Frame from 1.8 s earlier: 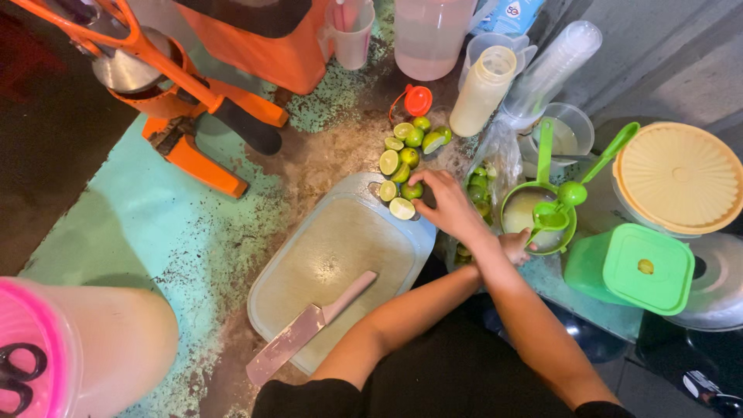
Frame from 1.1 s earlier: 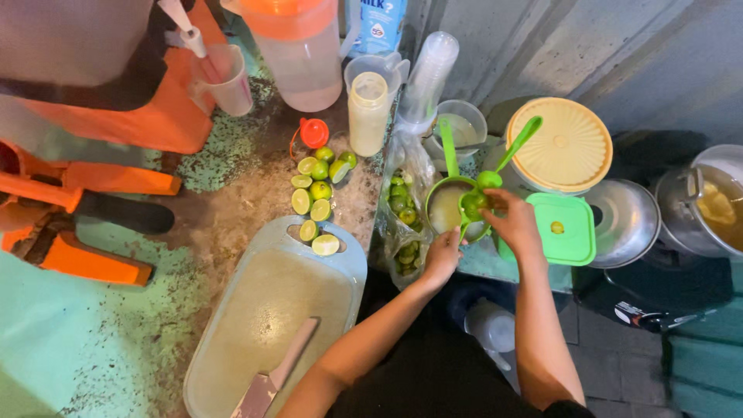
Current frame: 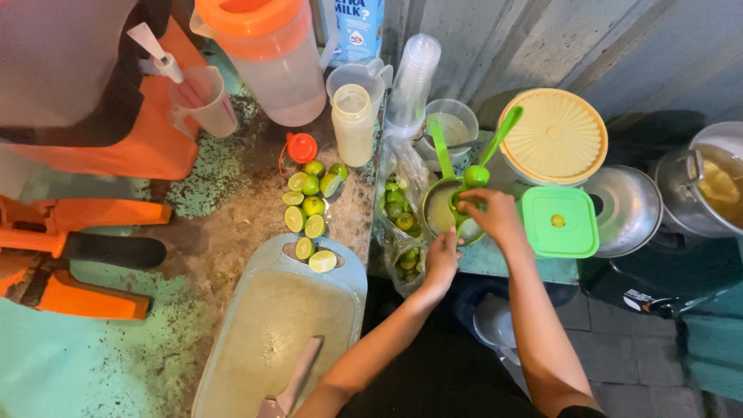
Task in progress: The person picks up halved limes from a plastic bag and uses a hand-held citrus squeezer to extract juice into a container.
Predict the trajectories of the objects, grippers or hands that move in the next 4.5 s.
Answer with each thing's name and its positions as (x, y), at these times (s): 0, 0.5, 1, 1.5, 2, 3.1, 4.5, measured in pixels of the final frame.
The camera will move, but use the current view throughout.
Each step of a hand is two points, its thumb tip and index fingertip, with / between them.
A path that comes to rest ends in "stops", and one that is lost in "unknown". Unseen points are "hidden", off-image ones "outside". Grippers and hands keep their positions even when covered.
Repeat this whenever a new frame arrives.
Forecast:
green citrus squeezer: (469, 193) (465, 204) (484, 209) (478, 200) (474, 201) (465, 204) (467, 202)
left hand: (452, 229)/(461, 242) (451, 230)/(460, 244) (462, 237)/(460, 246) (456, 228)/(453, 241) (487, 244)/(459, 243) (478, 247)/(454, 251) (453, 231)/(461, 247)
right hand: (463, 206)/(465, 196) (526, 155)/(489, 161) (494, 193)/(475, 212) (489, 220)/(454, 222) (479, 224)/(457, 220) (461, 231)/(455, 236) (499, 179)/(473, 202)

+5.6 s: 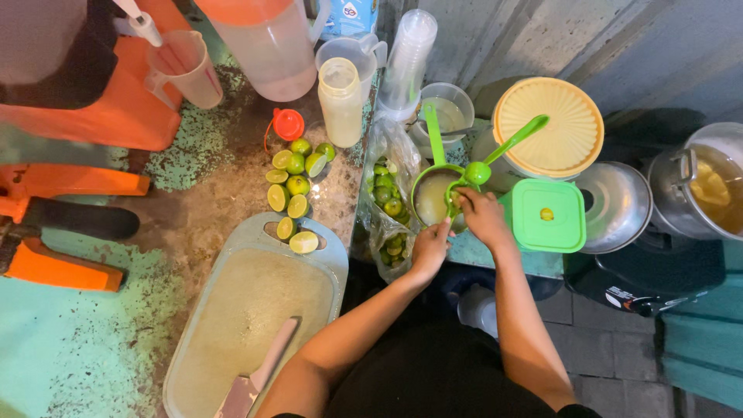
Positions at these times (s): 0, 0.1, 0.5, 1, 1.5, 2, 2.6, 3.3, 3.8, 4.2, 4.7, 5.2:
pale lime half: (304, 242) (304, 242) (304, 242) (304, 242) (304, 242) (304, 242) (330, 237) (466, 200) (461, 196) (461, 195) (461, 195) hidden
right hand: (461, 200)/(458, 190) (459, 198)/(458, 187) (454, 196)/(455, 191) (447, 181)/(439, 185) (395, 180)/(387, 174) (307, 234)/(309, 209) (324, 248)/(325, 226) (460, 202)/(466, 190) (459, 198)/(462, 190) (459, 197)/(467, 193) (529, 147)/(525, 145) (504, 158)/(499, 167)

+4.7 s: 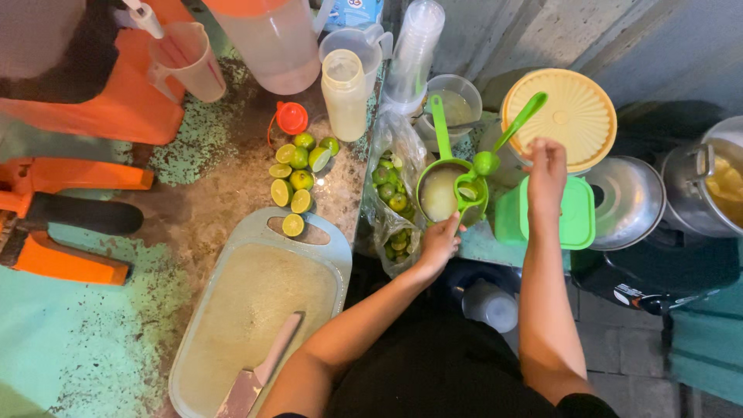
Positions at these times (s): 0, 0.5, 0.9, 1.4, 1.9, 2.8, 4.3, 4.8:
left hand: (456, 215)/(463, 232) (453, 213)/(458, 229) (452, 209)/(453, 223) (445, 207)/(455, 222) (473, 225)/(473, 227) (446, 207)/(448, 226) (480, 252)/(472, 235) (476, 257)/(455, 255)
right hand: (538, 142)/(534, 139) (512, 153)/(507, 162) (488, 203)/(480, 206) (491, 202)/(448, 211) (482, 204)/(457, 206) (462, 211)/(463, 220) (456, 196)/(458, 204) (453, 207)/(455, 212)

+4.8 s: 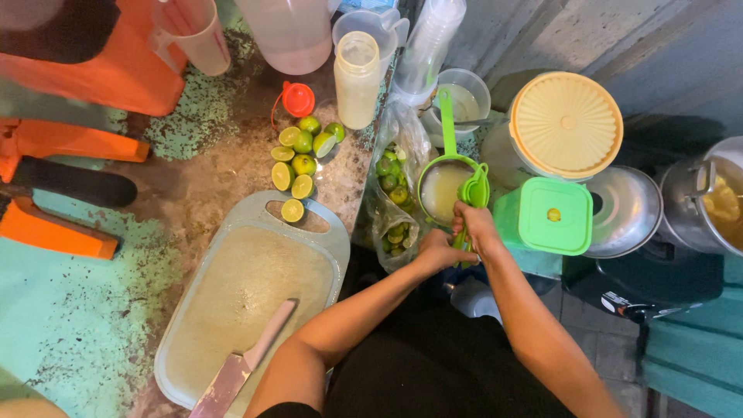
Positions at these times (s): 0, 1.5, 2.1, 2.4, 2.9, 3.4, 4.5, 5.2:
green citrus squeezer: (475, 193) (479, 176) (484, 181) (476, 184) (474, 187) (470, 182) (478, 177) (481, 177)
lime half: (293, 210) (293, 210) (293, 210) (293, 210) (293, 210) (325, 213) (467, 190) (470, 190)
left hand: (474, 260)/(452, 256) (452, 214)/(455, 233) (457, 222)/(462, 239) (461, 233)/(460, 238) (453, 219)/(459, 237) (447, 216)/(455, 235) (453, 216)/(457, 235) (456, 216)/(460, 236)
right hand: (455, 207)/(457, 213) (465, 197)/(468, 184) (437, 180)/(432, 175) (401, 182)/(395, 174) (307, 224)/(296, 197) (317, 230)/(316, 201) (466, 195)/(472, 176) (468, 189)/(474, 180)

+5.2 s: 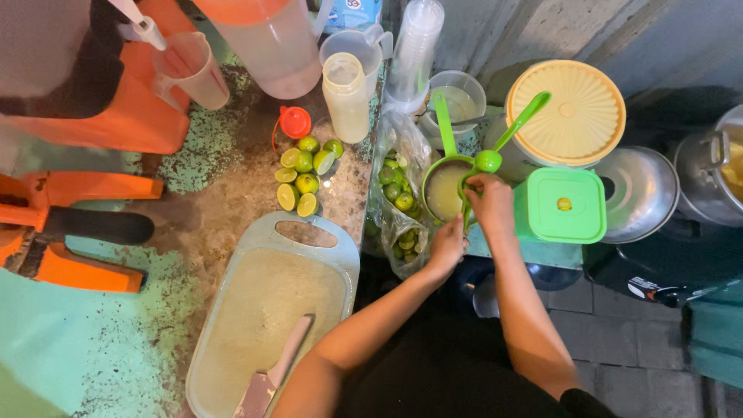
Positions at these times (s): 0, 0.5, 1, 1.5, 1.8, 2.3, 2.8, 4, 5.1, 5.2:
green citrus squeezer: (479, 174) (475, 183) (473, 190) stops
left hand: (459, 216)/(467, 235) (460, 218)/(469, 236) (446, 218)/(460, 233) (443, 217)/(461, 239) (436, 213)/(459, 212) (432, 210)/(450, 208) (484, 247)/(484, 242) (475, 255)/(454, 263) (473, 256)/(459, 258) (473, 255)/(462, 254)
right hand: (467, 188)/(472, 179) (552, 120)/(517, 123) (486, 187)/(482, 204) (469, 216)/(450, 216) (465, 217)/(453, 214) (461, 219)/(452, 212) (467, 212)/(454, 210) (452, 208)/(457, 216) stops

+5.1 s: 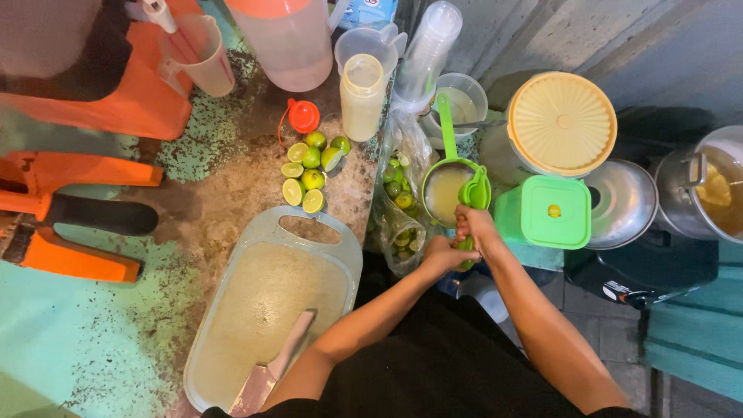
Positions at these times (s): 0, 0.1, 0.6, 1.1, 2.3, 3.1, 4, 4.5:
green citrus squeezer: (475, 194) (476, 193) (485, 188) (489, 178) (485, 184) (467, 175) (483, 172) (489, 174)
lime half: (313, 201) (313, 201) (313, 201) (313, 201) (313, 201) (337, 202) (476, 184) (479, 187)
left hand: (477, 255)/(463, 257) (478, 255)/(466, 253) (461, 220)/(467, 242) (461, 219)/(463, 242) (455, 226)/(459, 242) (448, 217)/(456, 238) (457, 216)/(463, 238) (461, 217)/(464, 239)
right hand: (457, 208)/(462, 218) (457, 206)/(461, 215) (490, 186)/(486, 203) (486, 201)/(488, 187) (416, 164)/(409, 158) (331, 211)/(341, 188) (465, 188)/(479, 175) (478, 191)/(482, 177)

